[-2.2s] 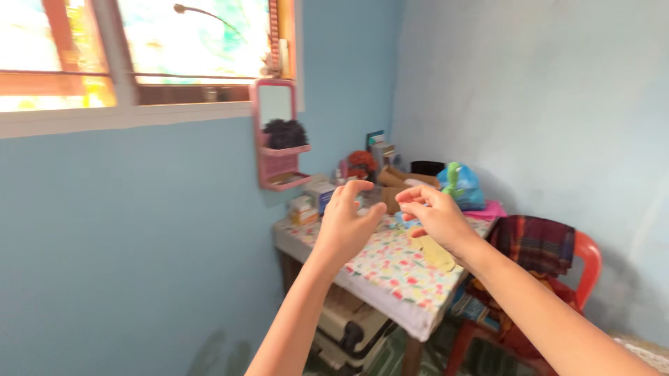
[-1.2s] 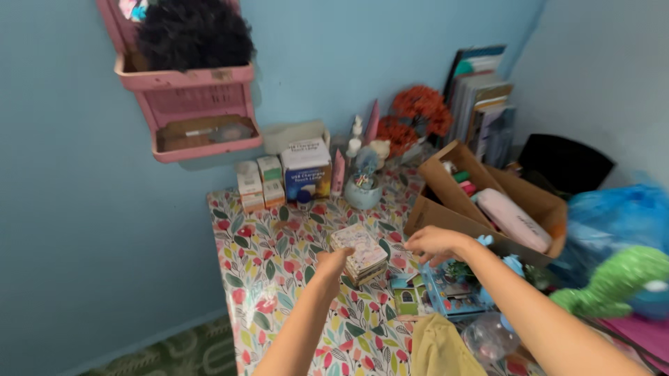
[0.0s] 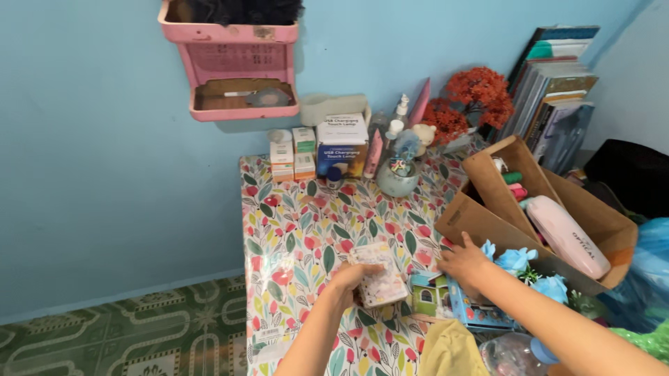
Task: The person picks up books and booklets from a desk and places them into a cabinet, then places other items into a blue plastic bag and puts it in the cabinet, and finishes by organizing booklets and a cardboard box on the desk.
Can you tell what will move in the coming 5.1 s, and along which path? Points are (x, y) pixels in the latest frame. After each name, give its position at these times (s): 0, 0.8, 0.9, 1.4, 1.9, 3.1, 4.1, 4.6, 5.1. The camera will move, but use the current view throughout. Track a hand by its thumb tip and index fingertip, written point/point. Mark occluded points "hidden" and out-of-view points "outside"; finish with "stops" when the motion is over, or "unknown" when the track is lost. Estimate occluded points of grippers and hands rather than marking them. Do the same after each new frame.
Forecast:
stack of small pastel notebooks: (378, 275) (367, 281) (357, 278) (335, 266) (346, 262) (351, 265) (350, 256) (345, 261) (89, 292)
thick blue patterned book: (479, 308) (425, 269) (423, 260) (380, 241) (354, 220) (349, 225) (349, 220) (339, 220) outside
left hand: (381, 268)/(379, 264) (368, 270)/(368, 266) (359, 268)/(363, 265) (331, 260)/(336, 251) (353, 265)/(328, 226) (355, 291)/(321, 237) (354, 281)/(323, 224) (353, 277)/(332, 226) (132, 264)/(157, 247)
right hand: (464, 285)/(439, 265) (427, 255)/(437, 235) (421, 247)/(434, 238) (388, 229)/(388, 235) (369, 242)/(359, 237) (373, 240)/(364, 222) (377, 224)/(353, 227) (374, 223)/(346, 228) (107, 270)/(142, 212)

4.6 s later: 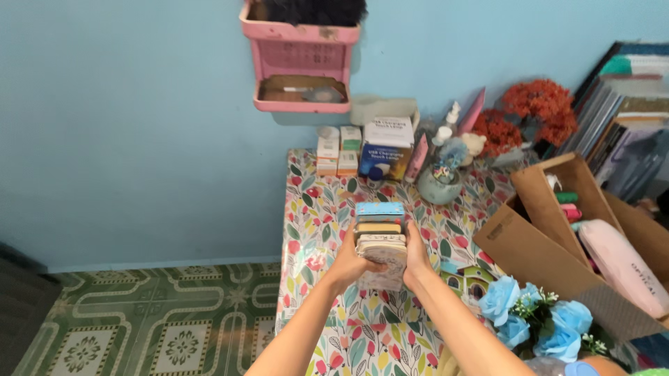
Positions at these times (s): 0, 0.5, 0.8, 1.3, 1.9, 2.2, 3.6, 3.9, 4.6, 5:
stack of small pastel notebooks: (380, 252) (197, 231) outside hidden hidden hidden hidden hidden hidden hidden
thick blue patterned book: (379, 211) (161, 189) outside hidden hidden hidden hidden hidden hidden hidden
left hand: (386, 270)/(369, 218) (190, 228)/(209, 217) outside unknown
right hand: (412, 220)/(382, 221) (171, 228)/(201, 182) outside unknown

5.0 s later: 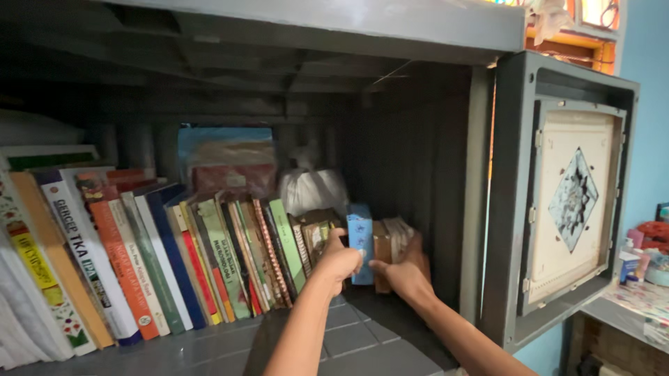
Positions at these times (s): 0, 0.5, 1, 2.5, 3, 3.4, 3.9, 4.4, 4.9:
stack of small pastel notebooks: (392, 249) (389, 228) (382, 245) (402, 245) (406, 257) (404, 263) (442, 254) (463, 270) (463, 270)
thick blue patterned book: (360, 244) (367, 234) (371, 251) (383, 261) (383, 269) (385, 281) (420, 268) hidden hidden
left hand: (357, 263)/(348, 232) (360, 247)/(360, 229) (358, 265)/(354, 227) (395, 258)/(371, 224) (395, 255)/(380, 238) (387, 254)/(386, 215) (375, 308)/(390, 239) (371, 293)/(369, 229) outside
right hand: (371, 264)/(411, 233) (378, 243)/(404, 213) (376, 258)/(396, 220) (406, 267)/(411, 229) (417, 241)/(405, 228) (415, 254)/(412, 239) (398, 287)/(392, 234) (375, 275)/(377, 232) outside

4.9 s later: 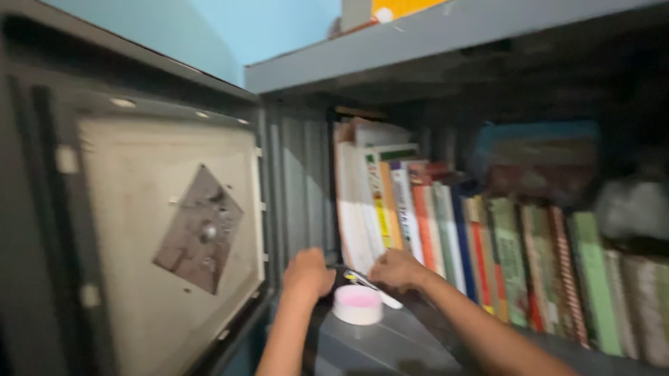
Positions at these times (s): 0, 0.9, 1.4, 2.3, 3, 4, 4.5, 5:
black pouch: (340, 278) (309, 259) (304, 260) (315, 253) (544, 171) outside outside outside
white marker pen: (374, 290) (378, 289) (376, 285) hidden outside outside outside outside
round pink and white lid: (358, 304) (358, 304) (339, 289) (330, 282) (608, 205) outside stops
left hand: (332, 273)/(319, 263) (281, 272)/(281, 239) (286, 276)/(293, 260) (301, 282)/(312, 260) (505, 187)/(524, 170) (659, 254)/outside outside/(639, 248) outside
right hand: (371, 276)/(376, 279) (360, 290)/(360, 286) (358, 277)/(360, 280) (344, 276)/(357, 278) (657, 196)/outside outside outside outside

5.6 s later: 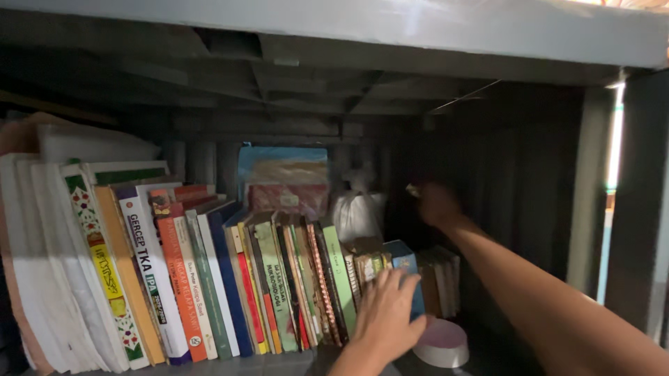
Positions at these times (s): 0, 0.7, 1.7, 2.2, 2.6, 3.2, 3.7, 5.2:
black pouch: (406, 217) (403, 228) (408, 230) (410, 238) (410, 238) hidden hidden hidden
white marker pen: (415, 192) hidden (406, 225) hidden hidden hidden hidden hidden
left hand: (427, 320)/(412, 274) (405, 299)/(385, 257) (401, 303)/(382, 256) (400, 296)/(383, 253) (403, 289)/(380, 253) (625, 255)/(631, 255) outside outside
right hand: (417, 203)/(419, 197) (411, 209)/(401, 206) (399, 214)/(407, 217) (419, 242)/(424, 242) (422, 229)/(422, 228) (619, 293)/(603, 246) outside outside

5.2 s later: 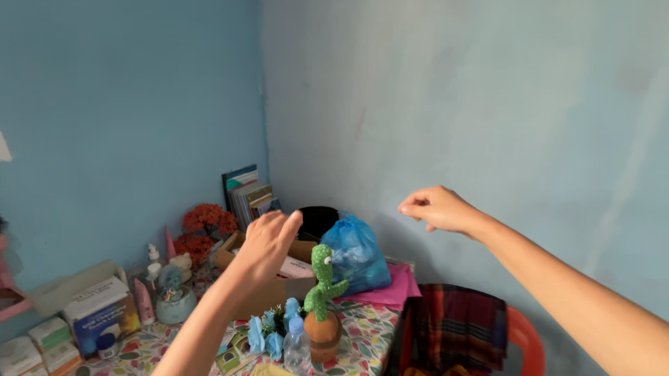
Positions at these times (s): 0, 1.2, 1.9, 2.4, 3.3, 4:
left hand: (295, 223)/(290, 219) (343, 225)/(334, 225) (337, 228)/(339, 234) (335, 234)/(326, 227) (322, 232)/(320, 232) (333, 240)/(323, 227)
right hand: (403, 209)/(402, 213) (345, 237)/(342, 233) (352, 223)/(345, 220) (333, 224)/(336, 222) (339, 223)/(337, 222) (333, 233)/(338, 234)

